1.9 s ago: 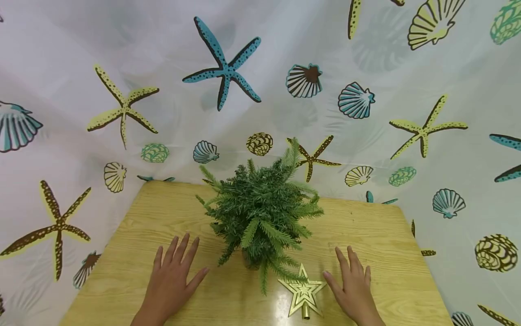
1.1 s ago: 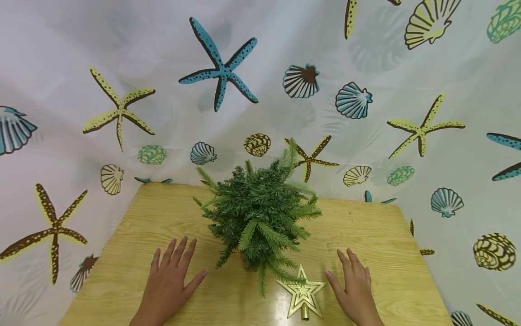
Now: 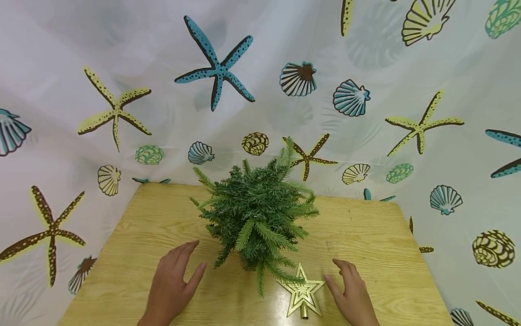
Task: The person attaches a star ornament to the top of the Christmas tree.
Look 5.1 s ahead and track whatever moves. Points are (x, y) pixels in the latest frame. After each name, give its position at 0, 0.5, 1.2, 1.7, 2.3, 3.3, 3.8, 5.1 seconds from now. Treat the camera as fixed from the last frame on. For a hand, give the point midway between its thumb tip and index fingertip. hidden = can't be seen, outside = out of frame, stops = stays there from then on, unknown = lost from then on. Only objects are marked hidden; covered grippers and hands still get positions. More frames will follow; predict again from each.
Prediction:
left hand: (196, 243) (194, 239) (188, 233) (191, 229) (193, 226) (208, 211) (214, 202) (239, 194)
right hand: (307, 255) (306, 261) (302, 268) (301, 271) (301, 273) (299, 280) unknown

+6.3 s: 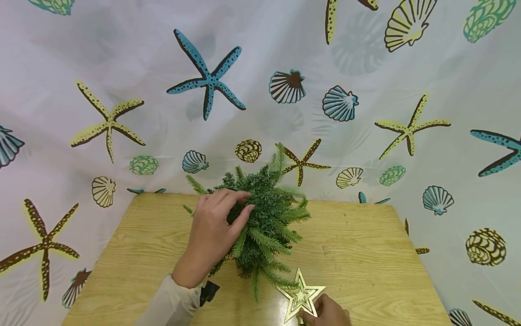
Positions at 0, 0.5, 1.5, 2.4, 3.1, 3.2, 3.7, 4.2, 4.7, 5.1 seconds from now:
gold star tree topper: (300, 296) (302, 299) (308, 285) (314, 271) (320, 264) (320, 263) (324, 255) (330, 247) (334, 232) (335, 222)
right hand: (289, 295) (291, 297) (295, 287) (300, 275) (305, 268) (305, 267) (308, 260) (313, 254) (316, 241) (317, 232)

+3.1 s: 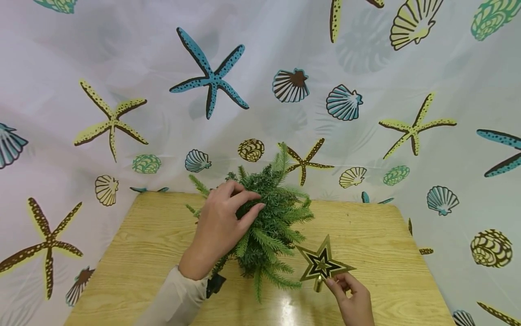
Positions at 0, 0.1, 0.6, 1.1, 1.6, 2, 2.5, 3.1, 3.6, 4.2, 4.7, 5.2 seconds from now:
gold star tree topper: (322, 264) (323, 263) (327, 255) (333, 247) (337, 232) (338, 223) (339, 207) (324, 185) (303, 174) (287, 168) (278, 172) (278, 173)
right hand: (308, 268) (308, 267) (311, 260) (316, 254) (319, 241) (320, 232) (320, 219) (306, 202) (289, 190) (274, 185) (270, 187) (269, 188)

